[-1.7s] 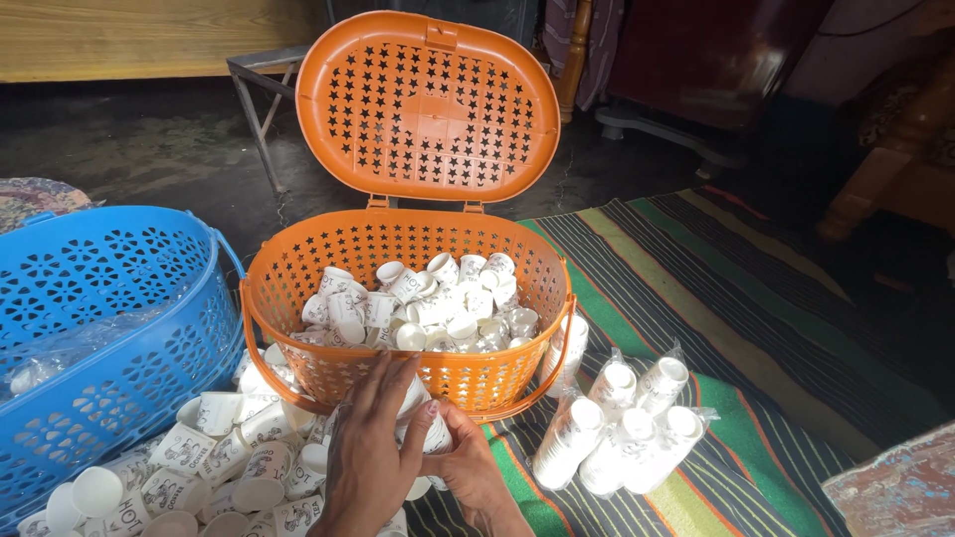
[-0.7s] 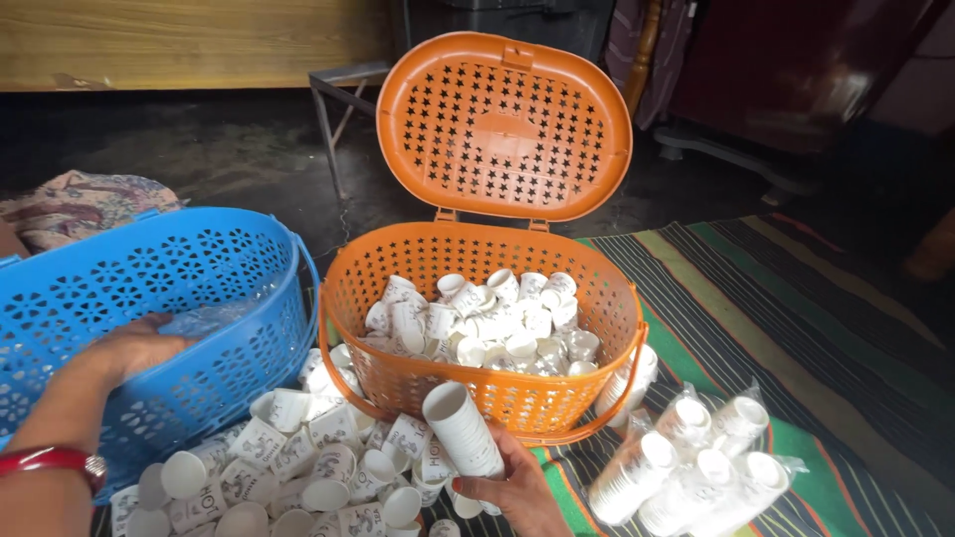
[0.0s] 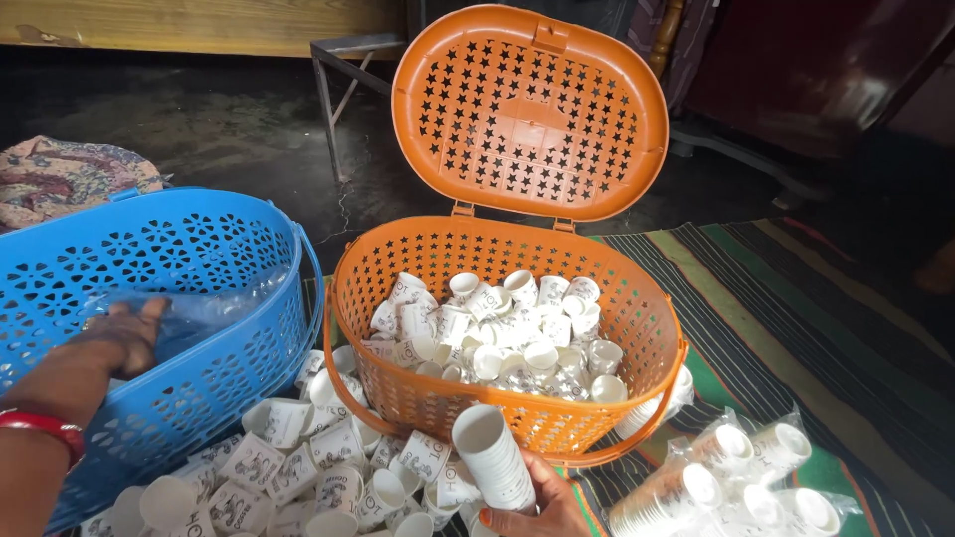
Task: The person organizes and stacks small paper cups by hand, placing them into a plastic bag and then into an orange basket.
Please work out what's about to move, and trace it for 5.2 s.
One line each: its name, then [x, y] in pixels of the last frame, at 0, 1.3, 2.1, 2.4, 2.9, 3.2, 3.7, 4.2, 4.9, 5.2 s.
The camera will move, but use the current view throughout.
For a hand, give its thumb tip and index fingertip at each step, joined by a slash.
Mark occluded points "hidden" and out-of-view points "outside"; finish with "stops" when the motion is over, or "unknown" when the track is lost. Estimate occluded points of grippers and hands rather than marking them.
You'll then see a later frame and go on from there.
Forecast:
tall stack of white paper cups: [495, 461] [514, 448] [513, 452] [520, 451] [516, 446] [519, 445] [523, 461] [521, 515] [510, 520] [525, 521]
clear plastic sleeve bag: [187, 316] [353, 421] outside [254, 358] [144, 326] [142, 304] [313, 418] [294, 484] [368, 514] [378, 504]
left hand: [162, 372]/[160, 300] [347, 463]/[339, 435] [394, 521]/[389, 511] [174, 323]/[178, 321] [140, 336]/[154, 272] [95, 260]/[104, 257] [184, 461]/[187, 440] outside/[150, 521] [224, 536]/[230, 511] [222, 524]/[237, 495]
right hand: [487, 516]/[495, 446] [495, 505]/[506, 444] [493, 509]/[501, 451] [495, 504]/[505, 446] [493, 500]/[504, 443] [496, 499]/[507, 441] [500, 514]/[506, 453] outside/[497, 511] outside/[516, 456] [540, 487]/[554, 436]

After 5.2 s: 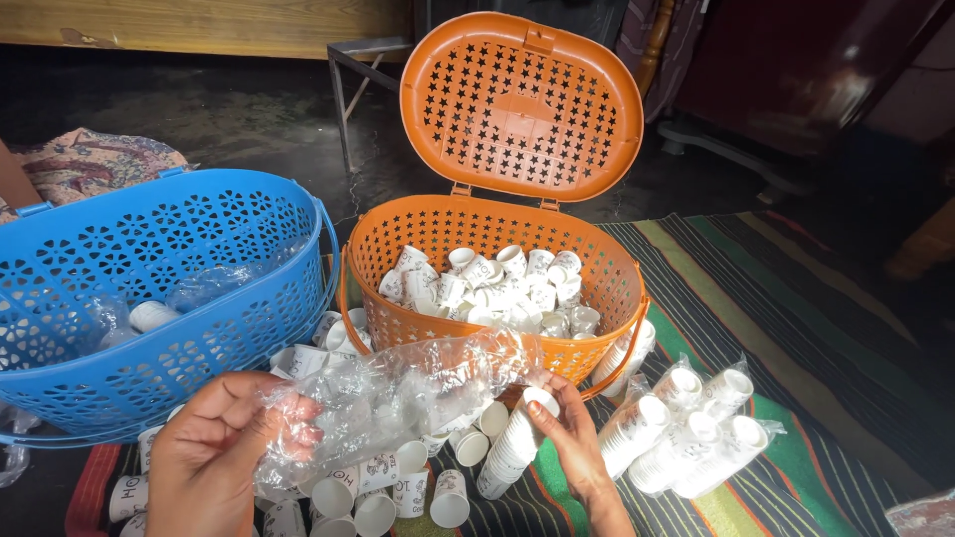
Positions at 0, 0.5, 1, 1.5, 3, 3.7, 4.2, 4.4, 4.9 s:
tall stack of white paper cups: [516, 442] [513, 441] [523, 451] [523, 451] [535, 446] [494, 435] [359, 421] [315, 400] [323, 362]
clear plastic sleeve bag: [395, 403] [398, 401] [408, 407] [422, 417] [629, 409] [572, 417] [531, 397] [502, 389] [482, 403]
left hand: [274, 408]/[284, 388] [282, 412]/[290, 392] [291, 414]/[299, 398] [254, 425]/[261, 400] [545, 475]/[527, 389] [526, 471]/[473, 392] [400, 419]/[308, 387] [342, 396]/[247, 385] [355, 349]/[265, 346]
right hand: [529, 412]/[542, 376] [495, 465]/[507, 394] [573, 386]/[552, 364] [614, 379]/[606, 386] [597, 408]/[629, 347] [543, 410]/[578, 347] [508, 415]/[538, 364] [490, 423]/[520, 370] [481, 438]/[495, 373]

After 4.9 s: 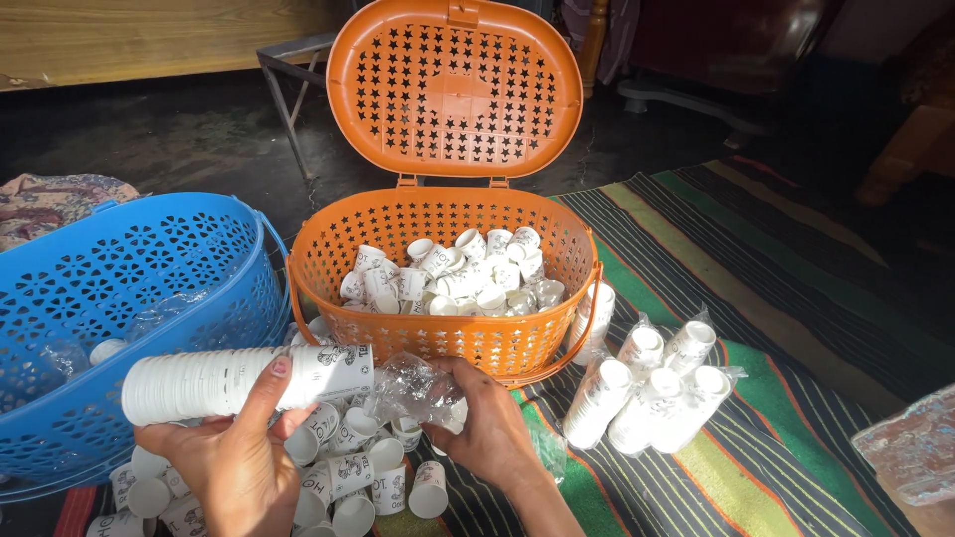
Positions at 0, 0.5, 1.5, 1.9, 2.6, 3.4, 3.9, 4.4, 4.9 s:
tall stack of white paper cups: [248, 382] [251, 389] [337, 397] [362, 397] [411, 423] [408, 426] [446, 459] [425, 412] [399, 413]
clear plastic sleeve bag: [425, 397] [424, 399] [430, 419] [424, 416] [408, 417] [407, 422] [442, 448] [426, 397] [403, 405]
left hand: [274, 364]/[177, 377] [296, 377]/[147, 382] [391, 411]/[238, 368] [406, 419]/[282, 370] [472, 495]/[404, 403] [441, 444]/[388, 361] [427, 429]/[428, 405] [444, 458]/[367, 340] [407, 451]/[373, 410]
right hand: [428, 431]/[436, 364] [427, 433]/[433, 367] [398, 445]/[412, 380] [399, 438]/[416, 376] [392, 443]/[410, 378] [408, 398]/[398, 401] [436, 403]/[424, 391] [440, 384]/[451, 374] [468, 363]/[469, 337]

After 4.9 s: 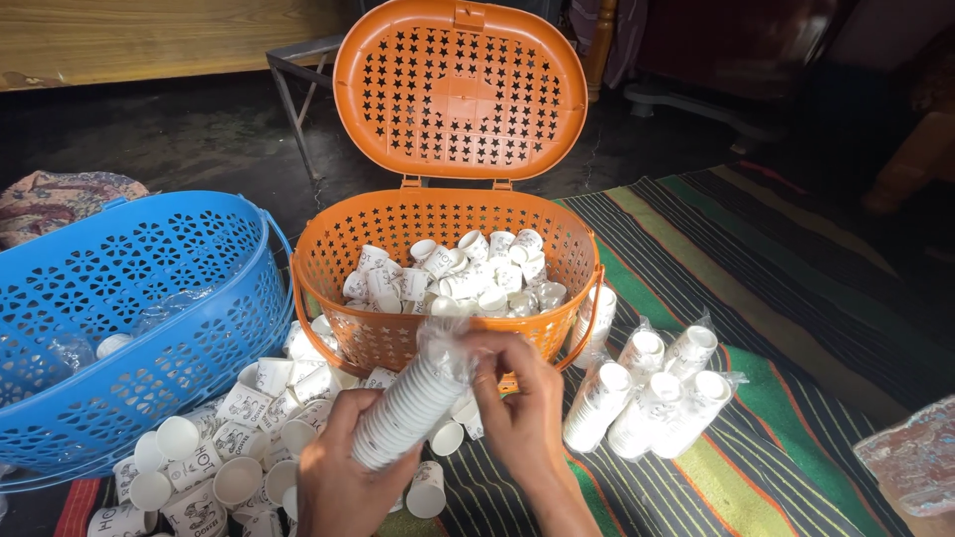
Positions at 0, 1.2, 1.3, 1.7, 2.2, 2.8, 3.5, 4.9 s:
tall stack of white paper cups: [409, 407] [422, 390] [430, 384] [445, 348] [622, 216] [658, 246] [650, 298] [635, 313]
clear plastic sleeve bag: [413, 398] [422, 390] [430, 384] [445, 348] [627, 217] [658, 246] [650, 298] [635, 313]
left hand: [416, 445]/[384, 403] [402, 441]/[365, 363] [397, 450]/[330, 357] [431, 372]/[370, 314] [577, 208]/[547, 193] [670, 234]/[674, 198] [664, 252]/[665, 247] [717, 230]/[667, 209]
right hand: [479, 359]/[480, 333] [465, 373]/[491, 321] [503, 357]/[526, 316] [539, 334]/[517, 338] [816, 351]/[772, 347] [950, 418]/[902, 412] [934, 412]/[877, 404] [904, 404]/[846, 387]

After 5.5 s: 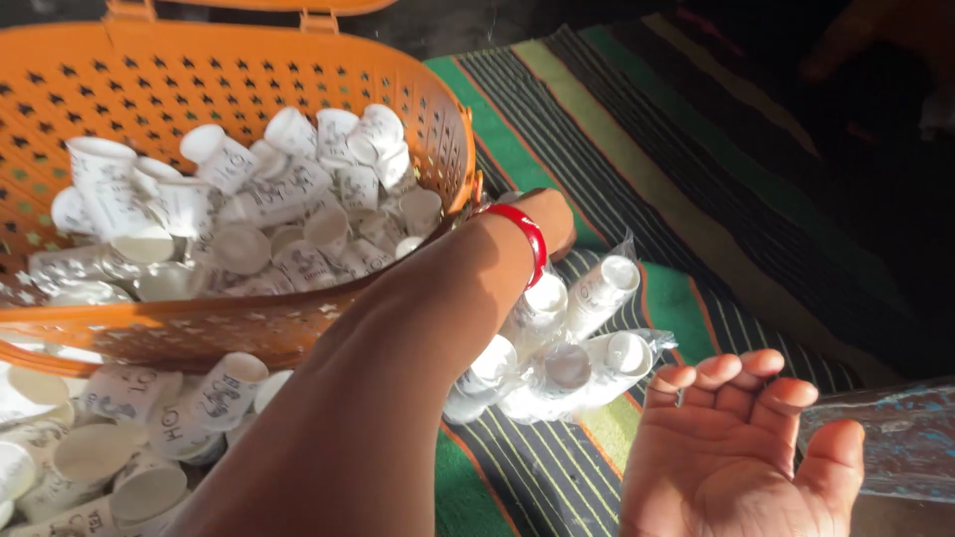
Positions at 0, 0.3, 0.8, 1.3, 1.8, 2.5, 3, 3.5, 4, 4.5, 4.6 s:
tall stack of white paper cups: [549, 227] [564, 209] [585, 186] hidden hidden hidden [514, 218] stops
clear plastic sleeve bag: [552, 227] [569, 209] [590, 186] hidden hidden hidden [514, 218] stops
small printed paper cup: hidden hidden hidden hidden hidden hidden hidden hidden [194, 211] [162, 222] [112, 215]
left hand: [540, 258]/[545, 251] [536, 261]/[546, 244] [581, 213]/[569, 146] [548, 204]/[547, 138] [548, 219]/[565, 156] [617, 200]/[583, 91] outside [159, 198]/[140, 161] [150, 237]/[159, 214] [118, 243]/[150, 183] [102, 269]/[85, 164]
right hand: [883, 451]/[808, 419] [865, 431]/[792, 395] [876, 435]/[802, 399] [875, 428]/[801, 396] [873, 430]/[799, 398] [816, 411]/[744, 385] [417, 364]/[354, 366] [248, 398]/[264, 398] [240, 406]/[255, 404] [246, 418]/[260, 409] [244, 419]/[262, 411]

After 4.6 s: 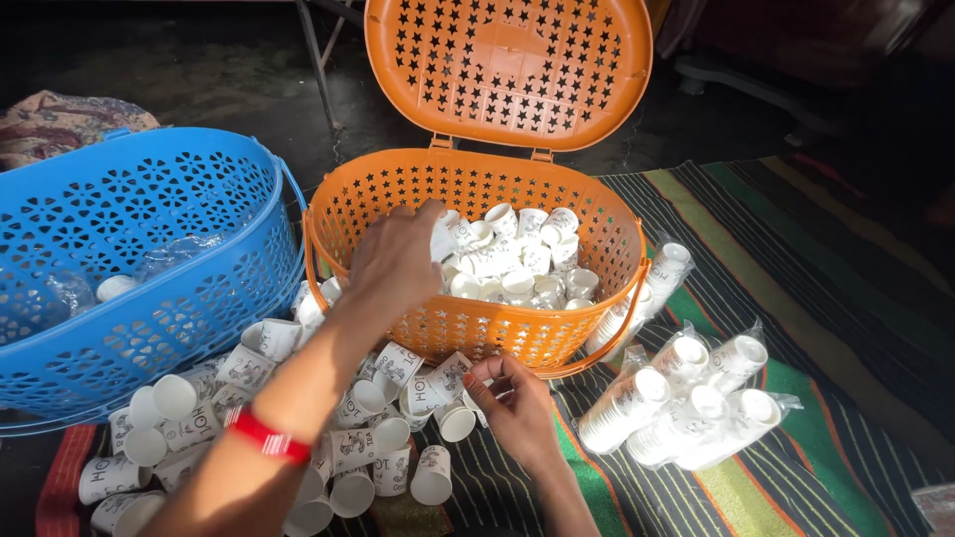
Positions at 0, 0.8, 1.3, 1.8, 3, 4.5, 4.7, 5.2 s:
small printed paper cup: [443, 239] [481, 381] [482, 377] [486, 380] [482, 383] [481, 383] [481, 384] [484, 392]
small printed paper cup: hidden hidden hidden hidden [452, 244] [452, 252] [485, 323] [475, 371]
left hand: [430, 267]/[439, 210] [431, 313]/[446, 286] [468, 277]/[442, 256] [445, 233]/[441, 232] [459, 248]/[441, 227] [428, 267]/[444, 222] [480, 341]/[487, 322] [471, 392]/[484, 370]
right hand: [471, 382]/[478, 382] [452, 407]/[457, 378] [451, 400]/[463, 359] [450, 397]/[466, 371] [449, 408]/[463, 370] stops

